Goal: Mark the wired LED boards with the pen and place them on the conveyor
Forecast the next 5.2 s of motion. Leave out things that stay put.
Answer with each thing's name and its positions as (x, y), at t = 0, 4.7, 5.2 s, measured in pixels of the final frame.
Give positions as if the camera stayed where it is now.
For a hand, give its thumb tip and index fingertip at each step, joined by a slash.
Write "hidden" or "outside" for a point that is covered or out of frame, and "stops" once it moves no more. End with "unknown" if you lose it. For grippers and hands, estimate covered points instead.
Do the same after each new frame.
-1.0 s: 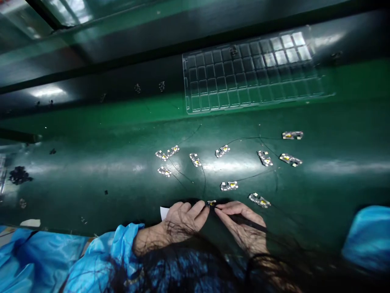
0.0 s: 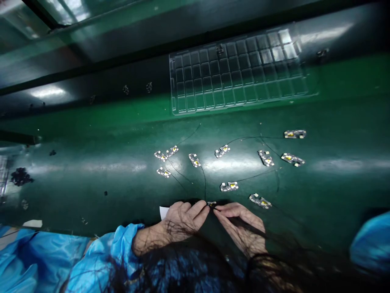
small white sticker sheet: (164, 212) (221, 230) (212, 226)
wired LED board: (210, 205) (290, 63) (290, 63)
left hand: (196, 213)/(207, 208) (11, 209)/(14, 221) (4, 209)/(11, 221)

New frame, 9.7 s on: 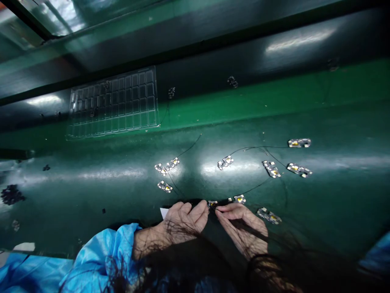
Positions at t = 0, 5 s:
black pen-like tool: (242, 224) (309, 262)
small white sticker sheet: (164, 213) (201, 247)
wired LED board: (211, 204) (260, 81)
left hand: (202, 215)/(205, 209) (199, 227)/(207, 223)
right hand: (220, 218)/(223, 221) (274, 253)/(286, 257)

